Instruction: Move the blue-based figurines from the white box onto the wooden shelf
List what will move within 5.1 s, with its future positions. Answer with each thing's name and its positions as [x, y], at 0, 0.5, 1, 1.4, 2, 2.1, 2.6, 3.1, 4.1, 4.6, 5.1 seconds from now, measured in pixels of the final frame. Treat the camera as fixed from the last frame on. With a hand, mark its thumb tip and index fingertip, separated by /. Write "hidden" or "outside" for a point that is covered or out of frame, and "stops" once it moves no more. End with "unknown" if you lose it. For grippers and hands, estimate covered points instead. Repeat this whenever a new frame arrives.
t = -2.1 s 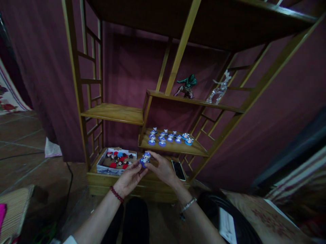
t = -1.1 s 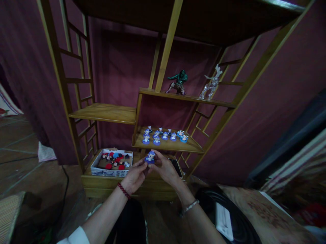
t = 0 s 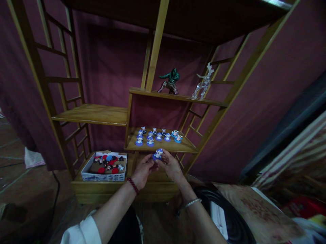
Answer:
figurine with dark blue base: [158, 154] [162, 150] [164, 146] [163, 144] stops
left hand: [156, 161]/[157, 156] [162, 160]/[160, 152] [165, 159]/[161, 148] [165, 158]/[160, 146] [164, 155]/[159, 146] [164, 155]/[160, 145] [163, 156]/[159, 145] [164, 157]/[159, 146] [162, 162]/[157, 149] [156, 172]/[161, 164] [137, 175]/[140, 176]
right hand: [157, 161]/[159, 150] [161, 155]/[163, 146] [162, 150]/[165, 141] [162, 148]/[165, 139] [161, 147]/[164, 137] [161, 147]/[164, 138] [161, 147]/[163, 139] [161, 147]/[162, 142] [164, 147]/[167, 141] [159, 158]/[158, 155] [137, 167]/[135, 165]

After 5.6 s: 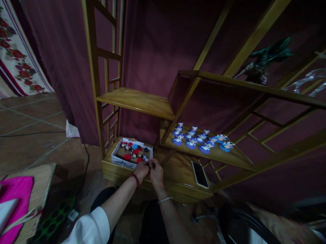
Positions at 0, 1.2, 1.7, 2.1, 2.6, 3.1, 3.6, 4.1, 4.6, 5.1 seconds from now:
left hand: [150, 168]/[154, 167] [138, 152]/[139, 153] [137, 151]/[137, 150] [137, 150]/[137, 149] [136, 151]/[137, 150] [135, 151]/[136, 153] [135, 152]/[135, 154] [137, 155]/[138, 157] [130, 153]/[132, 154] [126, 151]/[127, 152]
right hand: [151, 162]/[149, 160] [141, 159]/[139, 156] [138, 160]/[137, 159] [139, 158]/[138, 157] [140, 157]/[137, 155] [140, 156]/[138, 154] [140, 155]/[138, 153] [141, 156]/[139, 149] stops

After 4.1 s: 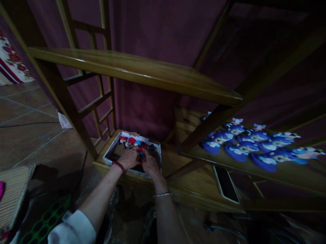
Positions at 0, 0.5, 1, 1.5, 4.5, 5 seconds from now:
left hand: [138, 158]/[140, 160] [129, 154]/[132, 156] [124, 151]/[125, 152] [127, 152]/[133, 145] [121, 151]/[122, 149] [127, 149]/[130, 148]

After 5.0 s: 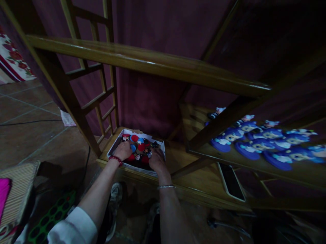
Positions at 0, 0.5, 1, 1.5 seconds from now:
left hand: [131, 147]/[133, 145] [133, 150]/[136, 150] [134, 148]/[139, 147] [137, 147]/[142, 144]
right hand: [152, 159]/[150, 149] [149, 159]/[151, 150] [151, 157]/[150, 154] [151, 152]/[150, 148]

